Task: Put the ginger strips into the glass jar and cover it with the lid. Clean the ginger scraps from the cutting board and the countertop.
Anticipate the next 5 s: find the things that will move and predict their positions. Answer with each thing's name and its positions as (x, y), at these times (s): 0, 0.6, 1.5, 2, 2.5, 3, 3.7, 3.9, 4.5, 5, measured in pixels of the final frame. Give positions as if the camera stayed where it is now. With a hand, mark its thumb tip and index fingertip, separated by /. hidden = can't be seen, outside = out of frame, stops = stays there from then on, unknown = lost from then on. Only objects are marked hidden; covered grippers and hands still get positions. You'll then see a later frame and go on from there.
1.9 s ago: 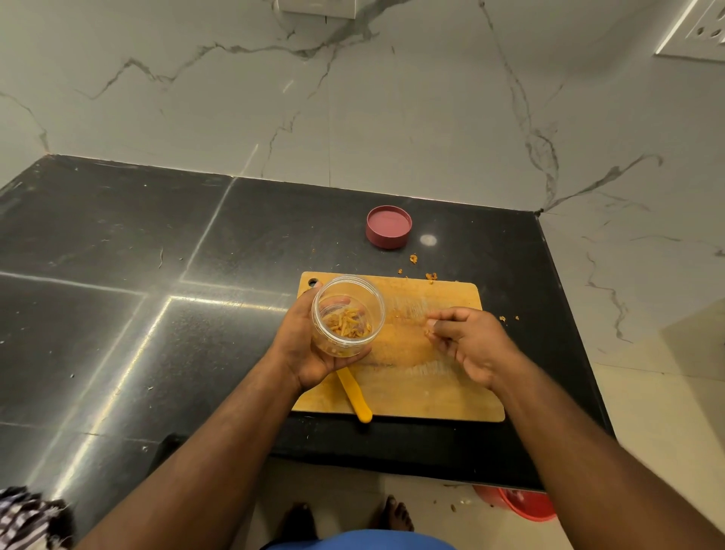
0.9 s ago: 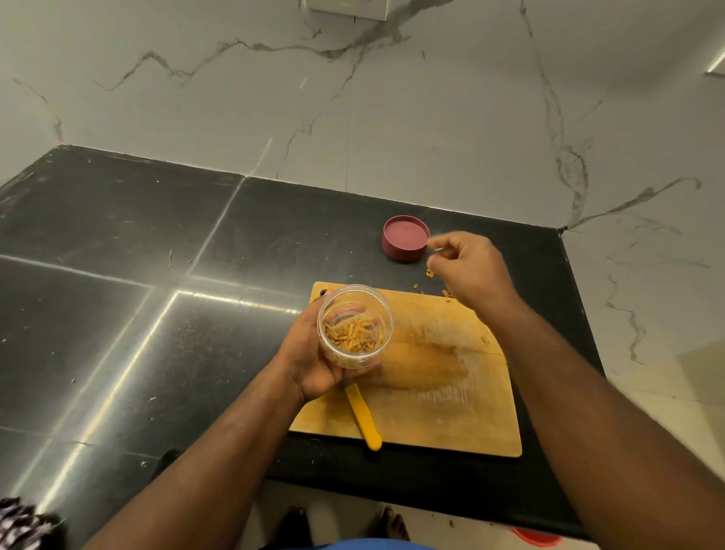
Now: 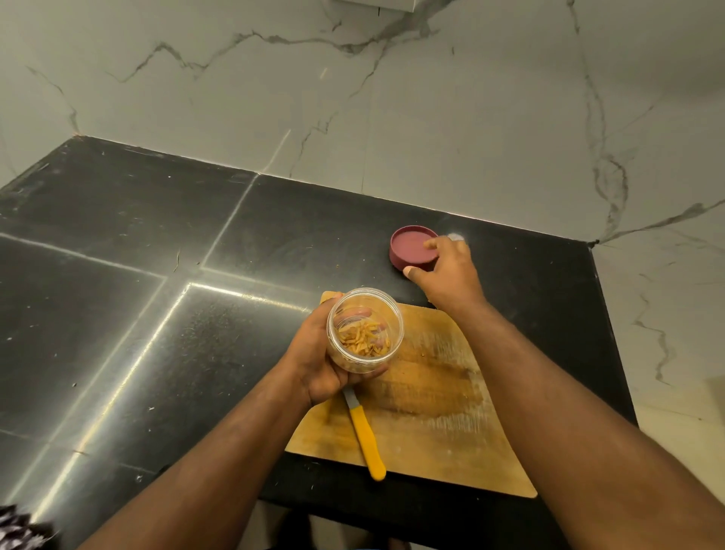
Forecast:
clear glass jar: (364, 332) (354, 338) (378, 345) (375, 345) (372, 348) (373, 312) (371, 253) stops
maroon jar lid: (412, 248) (403, 236) (422, 339) (417, 337) (407, 334) (392, 279) (369, 220) (377, 224) stops
left hand: (343, 298)/(374, 312) (326, 304)/(358, 318) (357, 290)/(400, 327) (353, 290)/(399, 330) (356, 294)/(395, 329) (325, 283)/(365, 316) (372, 350)/(381, 349) (381, 340)/(384, 335) (353, 324)/(353, 320) (321, 366)/(310, 346)
right hand: (407, 269)/(426, 246) (386, 254)/(433, 210) (431, 390)/(407, 285) (418, 347)/(415, 294) (404, 352)/(407, 270) (379, 287)/(411, 235) (354, 238)/(386, 203) (377, 230)/(400, 205) (386, 393)/(386, 374) (380, 449)/(389, 439)

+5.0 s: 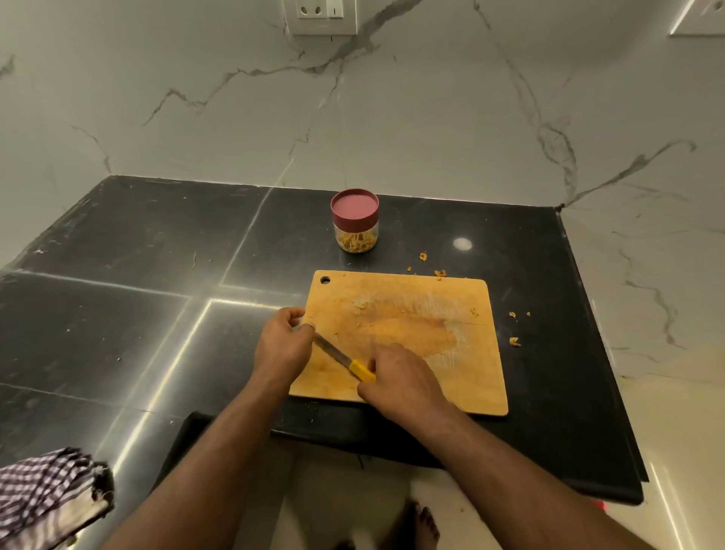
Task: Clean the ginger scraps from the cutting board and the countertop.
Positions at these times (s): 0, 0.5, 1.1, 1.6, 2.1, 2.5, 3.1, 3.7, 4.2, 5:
wooden cutting board: (399, 338) (392, 338) (382, 345) (467, 389) outside outside outside (617, 549) outside outside
yellow-handled knife: (352, 364) (463, 324) (470, 323) (508, 383) outside outside outside (630, 543) (605, 542) (620, 520)
left hand: (311, 321)/(302, 309) (313, 320)/(293, 312) (282, 317)/(307, 320) (354, 349)/(385, 355) (654, 530)/(640, 513) outside outside outside outside outside
right hand: (364, 382)/(371, 374) (473, 349)/(470, 338) (474, 350)/(477, 345) (523, 410)/(522, 397) outside outside outside outside/(638, 548) outside/(622, 546) (648, 533)/(633, 528)

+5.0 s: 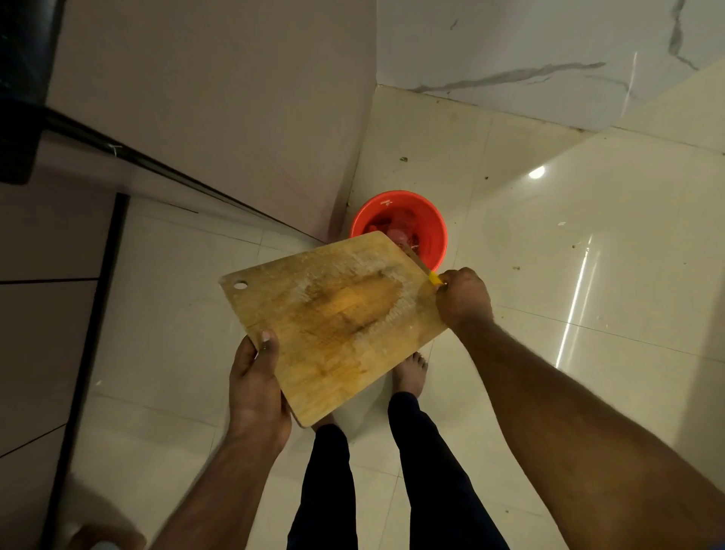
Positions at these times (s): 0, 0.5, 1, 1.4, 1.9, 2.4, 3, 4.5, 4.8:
wooden cutting board: (334, 320) (324, 322) (325, 318) (325, 322) (318, 320) (308, 347) (277, 467) outside outside
yellow-handled knife: (429, 274) (405, 281) (345, 297) (388, 290) (383, 316) (431, 306) (443, 363) outside outside
left hand: (269, 328)/(280, 317) (257, 331)/(269, 320) (278, 323)/(285, 314) (282, 330)/(283, 314) (270, 333)/(267, 313) (221, 368)/(234, 346) (16, 512)/(104, 457) unknown
right hand: (445, 288)/(438, 282) (427, 292)/(419, 284) (367, 308)/(356, 296) (402, 309)/(395, 297) (410, 327)/(403, 319) (452, 330)/(445, 322) (469, 409)/(460, 371) unknown

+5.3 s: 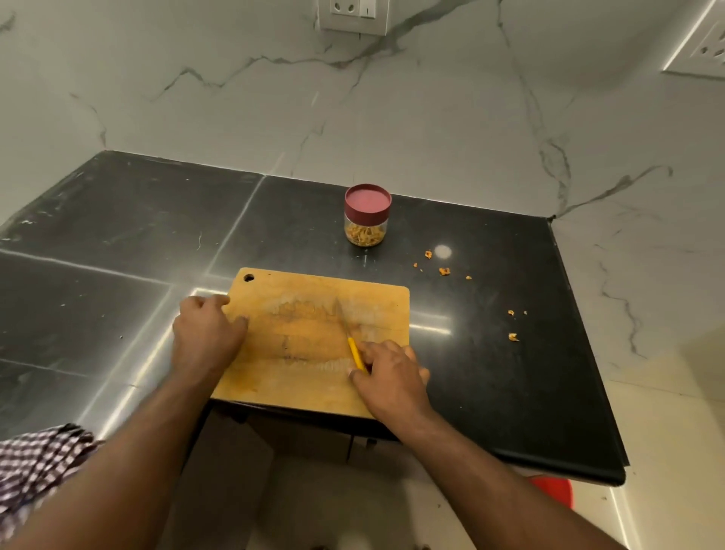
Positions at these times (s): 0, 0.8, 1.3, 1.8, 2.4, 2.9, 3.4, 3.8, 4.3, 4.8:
ginger peel scraps: (444, 271) (458, 289) (467, 300) (472, 315) (475, 338) (478, 356) (482, 375) (477, 387) (481, 434) (464, 437)
left hand: (250, 317)/(235, 302) (428, 300)/(433, 299) (435, 291)/(440, 289) (430, 318)/(446, 311) (437, 333)/(439, 327) (453, 396)/(473, 395) (454, 453)/(486, 468) (448, 430)/(495, 452) stops
right hand: (353, 361)/(357, 342) (421, 264)/(406, 254) (499, 277)/(483, 265) (473, 298)/(451, 291) (491, 324)/(473, 300) (473, 352)/(446, 344) (492, 366)/(475, 345) (476, 354)/(451, 341) (506, 399)/(477, 380) (479, 386)/(454, 370)

